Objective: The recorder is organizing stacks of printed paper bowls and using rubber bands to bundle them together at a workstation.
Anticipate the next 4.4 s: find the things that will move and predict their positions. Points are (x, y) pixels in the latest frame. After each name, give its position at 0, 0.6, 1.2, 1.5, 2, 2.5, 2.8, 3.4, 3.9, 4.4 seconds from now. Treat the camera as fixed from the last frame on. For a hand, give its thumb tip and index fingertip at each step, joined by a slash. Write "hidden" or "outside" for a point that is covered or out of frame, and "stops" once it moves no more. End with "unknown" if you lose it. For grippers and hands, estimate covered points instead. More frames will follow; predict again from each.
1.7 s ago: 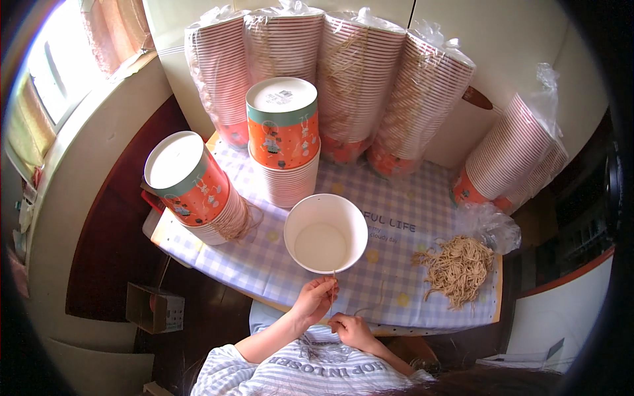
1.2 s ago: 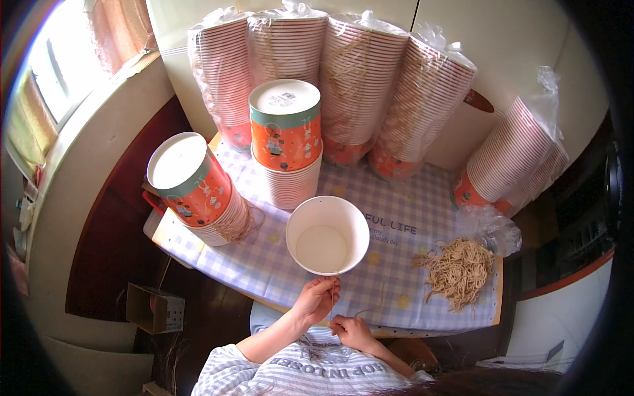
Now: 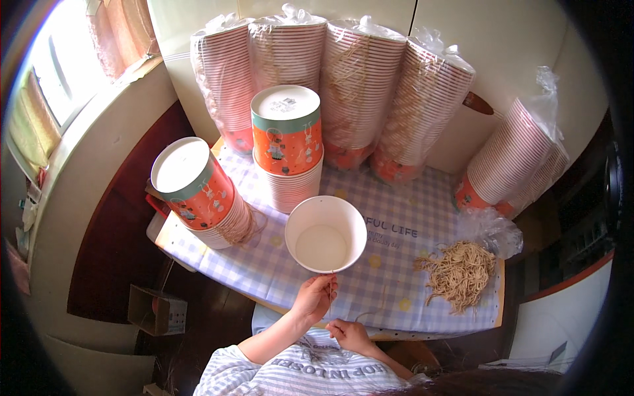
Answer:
orange printed paper bowl: (326, 235) (326, 235) (326, 235) (326, 235) (333, 239) (347, 251) (348, 251) (347, 251) (342, 255) (357, 276)
piece of tan twine: (331, 290) (330, 303) (357, 310) (380, 312) (400, 315) (387, 315) (369, 312) (310, 289) (336, 305) (351, 306)
left hand: (330, 275)/(332, 273) (328, 275)/(329, 275) (320, 279)/(322, 278) (283, 264)/(283, 252) (299, 268)/(307, 262) (359, 306)/(367, 297) (352, 317)/(358, 308) (285, 262)/(286, 254) (283, 256)/(286, 247) (299, 282)/(302, 272)
right hand: (328, 328)/(328, 327) (329, 328)/(329, 326) (397, 352)/(389, 354) (450, 357)/(437, 359) (458, 326)/(440, 335) (397, 324)/(383, 310) (356, 325)/(342, 313) (317, 290)/(320, 280) (324, 289)/(317, 272) (362, 317)/(351, 293)

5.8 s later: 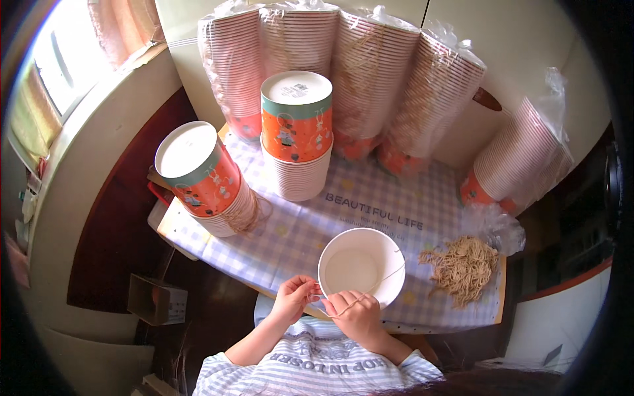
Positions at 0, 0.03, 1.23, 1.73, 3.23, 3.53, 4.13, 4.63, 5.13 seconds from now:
orange printed paper bowl: (362, 268) (362, 269) hidden (378, 258) (373, 264) (369, 263) stops
piece of tan twine: (357, 301) (357, 301) (385, 290) (384, 287) (360, 280) (369, 277) (361, 274) (345, 282) (340, 269)
left hand: (309, 281)/(314, 282) (309, 282)/(314, 283) (346, 277)/(343, 272) (346, 277)/(344, 273) (332, 284)/(330, 280) (328, 293)/(326, 279) (337, 290)/(336, 281) (335, 280)/(337, 275) (337, 280)/(336, 276)

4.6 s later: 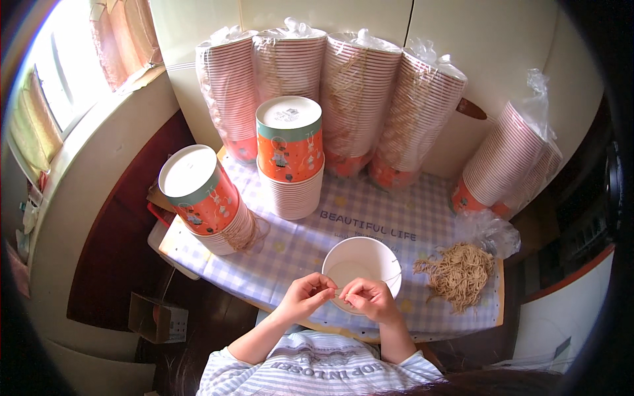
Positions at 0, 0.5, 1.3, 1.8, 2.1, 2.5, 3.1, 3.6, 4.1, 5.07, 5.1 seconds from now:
piece of tan twine: (341, 292) (335, 280) (330, 282) stops
left hand: (332, 290)/(333, 286) (333, 291)/(332, 288) (320, 276)/(317, 270) (325, 285)/(330, 276) (309, 272)/(316, 262) (325, 284)/(331, 277) (329, 286)/(329, 280) (331, 288)/(329, 285) (330, 286)/(330, 283) (334, 292)/(331, 286) (334, 292)/(331, 286)
right hand: (350, 298)/(348, 300) (342, 287)/(337, 272) (335, 287)/(337, 284) (337, 287)/(338, 282) (337, 287)/(339, 284) (337, 287)/(339, 283) (339, 285)/(340, 282) (339, 285)/(340, 279) (334, 292)/(340, 276) (335, 288)/(341, 284) (335, 288)/(341, 284)

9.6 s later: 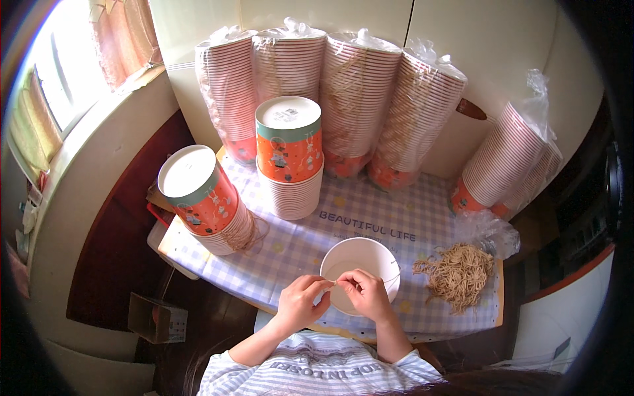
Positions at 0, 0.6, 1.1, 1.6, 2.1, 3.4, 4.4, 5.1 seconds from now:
piece of tan twine: (335, 283) (334, 283) (333, 283) (334, 283) (333, 284) (333, 286) (337, 285) (372, 295)
left hand: (326, 290)/(329, 283) (329, 289)/(329, 283) (329, 288)/(328, 284) (328, 287)/(328, 282) (326, 285)/(326, 280) (324, 284)/(323, 280) (321, 286)/(320, 282) (315, 306)/(316, 302)
right hand: (340, 282)/(341, 279) (341, 282)/(340, 279) (339, 283)/(339, 280) (339, 283)/(341, 280) (340, 284)/(342, 282) (341, 286)/(342, 287) (345, 286)/(353, 276) (332, 322)/(329, 313)

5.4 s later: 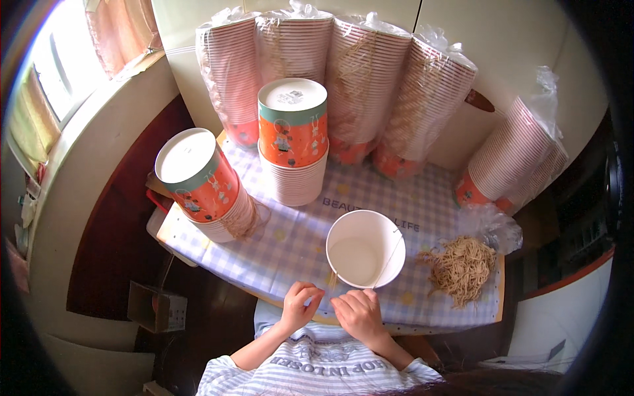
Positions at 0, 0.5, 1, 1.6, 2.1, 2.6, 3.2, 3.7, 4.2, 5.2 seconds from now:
orange printed paper bowl: (366, 248) (365, 250) (361, 248) (359, 239) (359, 239) (359, 239) (360, 240) (327, 263) (278, 263) (181, 154)
piece of tan twine: (378, 277) (379, 281) (379, 278) (338, 273) (337, 272) (334, 270) (339, 279) (322, 279) (235, 230) hidden
left hand: (319, 296)/(321, 291) (328, 295)/(332, 292) (326, 282)/(328, 282) (332, 268)/(335, 269) (333, 272)/(335, 270) (333, 267)/(330, 269) (318, 260)/(325, 248) (300, 274)/(301, 265) (232, 285)/(224, 238) (196, 199)/(152, 167)
right hand: (336, 305)/(335, 302) (336, 305)/(335, 301) (339, 306)/(339, 306) (350, 294)/(352, 291) (332, 296)/(334, 296) (337, 299)/(334, 301) (346, 301)/(353, 300) (348, 309)/(354, 288) (331, 266)/(329, 248) (189, 137)/(197, 110)

